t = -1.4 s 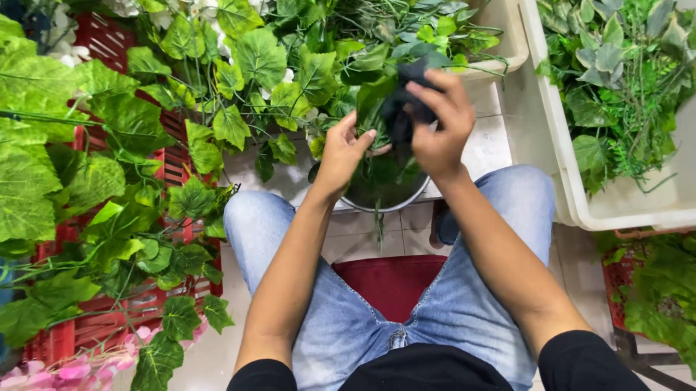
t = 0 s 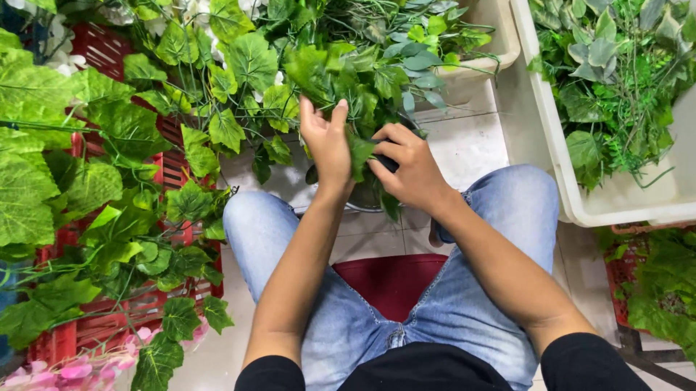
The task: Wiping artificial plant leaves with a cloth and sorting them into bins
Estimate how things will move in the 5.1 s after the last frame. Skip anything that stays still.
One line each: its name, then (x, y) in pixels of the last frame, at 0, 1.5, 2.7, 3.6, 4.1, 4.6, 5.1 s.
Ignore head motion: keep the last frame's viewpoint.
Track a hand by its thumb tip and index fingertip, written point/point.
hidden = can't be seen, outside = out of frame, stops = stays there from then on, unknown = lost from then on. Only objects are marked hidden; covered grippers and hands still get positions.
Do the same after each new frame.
black cloth: (383, 161) (358, 189) (397, 119) (438, 98) (412, 82) (395, 115) (385, 114)
artificial sprig with broad dark green leaves: (346, 96) (362, 112) (365, 108) (365, 111) (356, 119) (357, 118) (347, 116)
left hand: (342, 110)/(311, 89) (376, 132)/(378, 135) (387, 153)/(375, 150) (377, 153)/(380, 161) (376, 161)/(376, 135) (373, 165)/(380, 163) (385, 149)/(382, 160)
right hand: (369, 158)/(371, 157) (370, 162)/(369, 161) (409, 121)/(416, 91) (437, 100)/(452, 74) (414, 81)/(415, 55) (396, 116)/(395, 96) (388, 116)/(385, 97)

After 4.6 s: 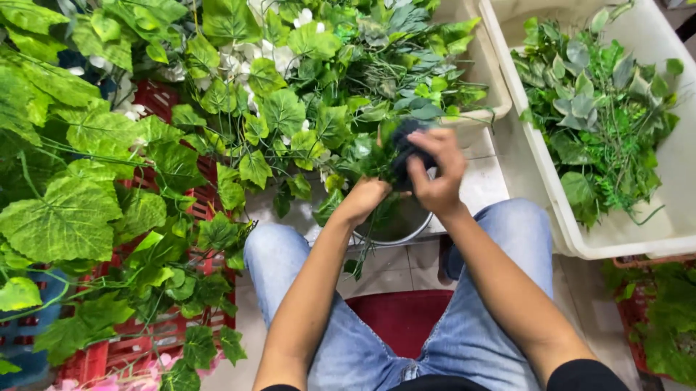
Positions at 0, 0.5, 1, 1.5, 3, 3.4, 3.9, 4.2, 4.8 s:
black cloth: (409, 150) (399, 149) (394, 197) (396, 185) (411, 141) (386, 123) (415, 190) (399, 198) (399, 182)
artificial sprig with broad dark green leaves: (370, 154) (363, 151) (353, 109) (358, 105) (387, 98) (384, 97) (381, 113) (376, 100) (385, 84)
left hand: (384, 196)/(391, 195) (397, 181)/(394, 191) (373, 135)/(370, 136) (383, 131)/(386, 126) (366, 154)/(359, 143) (372, 158)/(368, 150) (343, 156)/(318, 136) (352, 166)/(324, 150) (362, 156)/(365, 137)
right hand: (410, 150)/(409, 133) (401, 151)/(400, 135) (387, 187)/(380, 165) (383, 171)/(382, 169) (389, 144)/(412, 122) (380, 125)/(378, 106) (399, 175)/(393, 162) (382, 174)/(378, 169) (384, 166)/(389, 171)

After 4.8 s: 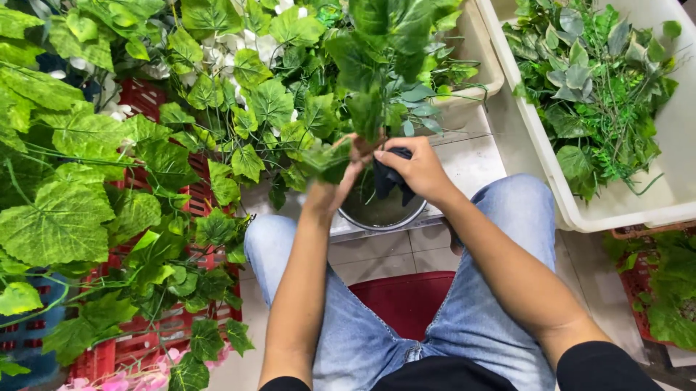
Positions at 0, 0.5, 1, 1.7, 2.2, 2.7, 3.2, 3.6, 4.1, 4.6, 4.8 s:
black cloth: (391, 174) (383, 175) (380, 149) (375, 139) (369, 178) (365, 187) (365, 186) (381, 170) (392, 156) (391, 156) (402, 141)
artificial sprig with broad dark green leaves: (372, 76) (373, 86) (385, 94) (373, 92) (317, 93) (296, 132) (305, 111) (363, 90) (322, 82) (307, 92) (293, 97)
left hand: (354, 150)/(355, 130) (385, 141)/(378, 132) (365, 154)/(367, 149) (362, 156)/(365, 150) (340, 147)/(337, 126) (337, 157)/(334, 137) (335, 148)/(337, 119) (362, 155)/(374, 141) (357, 150)/(362, 132) (358, 149)/(359, 136) (352, 147)/(353, 132)
right hand: (376, 158)/(381, 163) (373, 161)/(378, 166) (372, 146)/(369, 134) (371, 130)/(368, 117) (357, 174)/(355, 161) (353, 179)/(352, 173) (350, 179)/(352, 172) (377, 148)/(379, 146) (411, 127)/(414, 110) (390, 145)/(390, 139) (399, 139)/(397, 131)

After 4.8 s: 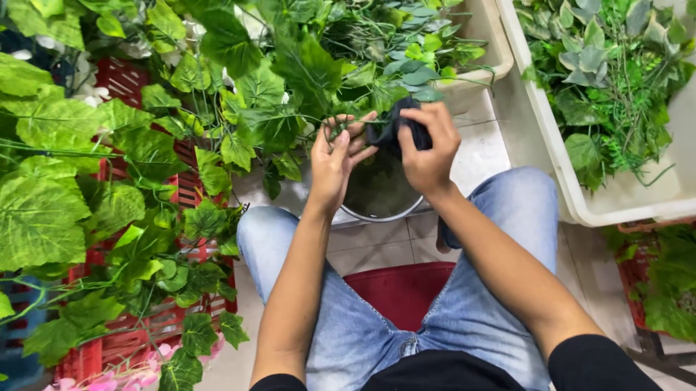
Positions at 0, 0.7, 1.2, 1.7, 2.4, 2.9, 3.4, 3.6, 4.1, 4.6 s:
black cloth: (403, 127) (382, 132) (395, 115) (387, 122) (415, 107) (383, 133) (396, 103) (392, 108) (372, 115) (391, 116)
artificial sprig with broad dark green leaves: (285, 76) (302, 64) (349, 59) (361, 70) (367, 63) (379, 58) (369, 58) (368, 58) (348, 59) (358, 61)
left hand: (349, 132)/(350, 116) (356, 136)/(357, 117) (366, 141)/(368, 120) (378, 146)/(386, 137) (379, 145)/(379, 118) (371, 149)/(375, 121) (379, 150)/(378, 126) (378, 152)/(381, 129) (369, 148)/(362, 121) (381, 150)/(381, 147)
right hand: (400, 124)/(398, 116) (389, 129)/(382, 121) (396, 102)/(388, 95) (388, 106)/(382, 95) (402, 111)/(424, 90) (381, 115)/(391, 88) (398, 75)/(417, 61) (390, 83)/(408, 62) (368, 129)/(380, 86) (392, 113)/(403, 62)

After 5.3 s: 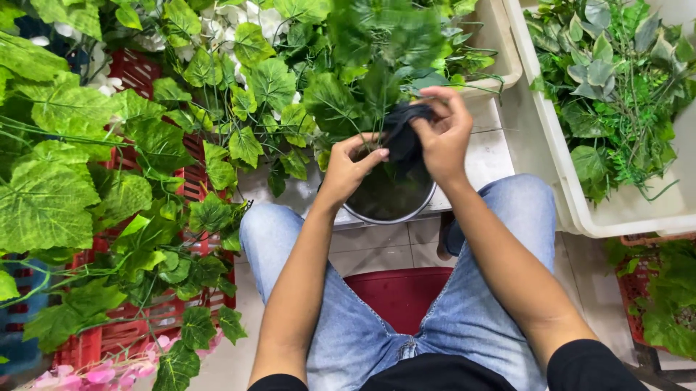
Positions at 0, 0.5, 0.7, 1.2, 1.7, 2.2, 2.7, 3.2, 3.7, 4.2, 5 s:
black cloth: (405, 136) (429, 147) (422, 156) (428, 164) stops
artificial sprig with broad dark green leaves: (370, 65) (356, 72) (356, 76) (369, 51) outside (573, 63) (577, 74) (598, 58) stops
left hand: (386, 151)/(388, 136) (376, 139)/(380, 124) (377, 141)/(379, 127) (397, 127)/(399, 122) (554, 58)/(550, 53) (618, 108)/(603, 114) (612, 118)/(614, 100) (637, 83)/(641, 63) (393, 152)/(403, 134) (385, 53)/(394, 41) outside
right hand: (410, 114)/(426, 88) (441, 144)/(432, 140) (421, 175)/(415, 159) (405, 131)/(402, 119) (546, 58)/(550, 50) (645, 113)/(651, 113) (617, 115)/(614, 109) (668, 74)/(666, 58) (402, 149)/(400, 137) (393, 55)/(384, 39) (346, 16)/outside

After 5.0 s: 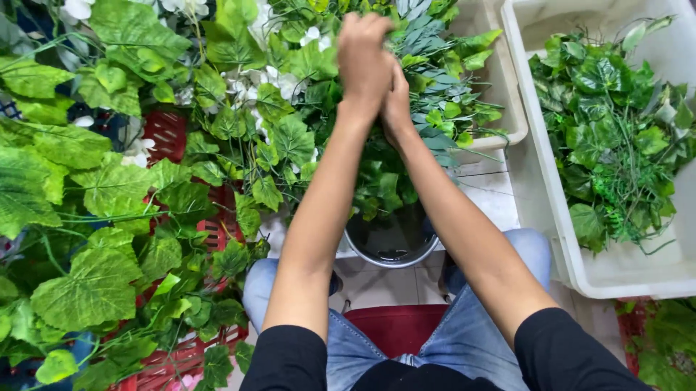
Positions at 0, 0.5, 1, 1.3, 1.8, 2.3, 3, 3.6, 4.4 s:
artificial greenery bunch with fern tips: hidden (380, 55) (405, 36) (423, 40) (404, 45) (397, 50) (486, 47) (513, 53) (376, 62)
left hand: (375, 36)/(396, 24) (444, 77)/(455, 35) (408, 130)/(386, 100) (411, 104)/(398, 81) (383, 65)/(396, 61) (366, 82)/(385, 64) (340, 137)/(340, 93) (345, 116)/(346, 88) (380, 92)/(379, 93)
right hand: (367, 82)/(379, 54) (398, 56)/(408, 39) (451, 25)/(457, 29) (447, 36)/(466, 24) (404, 96)/(404, 76) (390, 94)/(392, 95) (499, 50)/(487, 44) (584, 41)/(571, 32) (429, 120)/(434, 130)

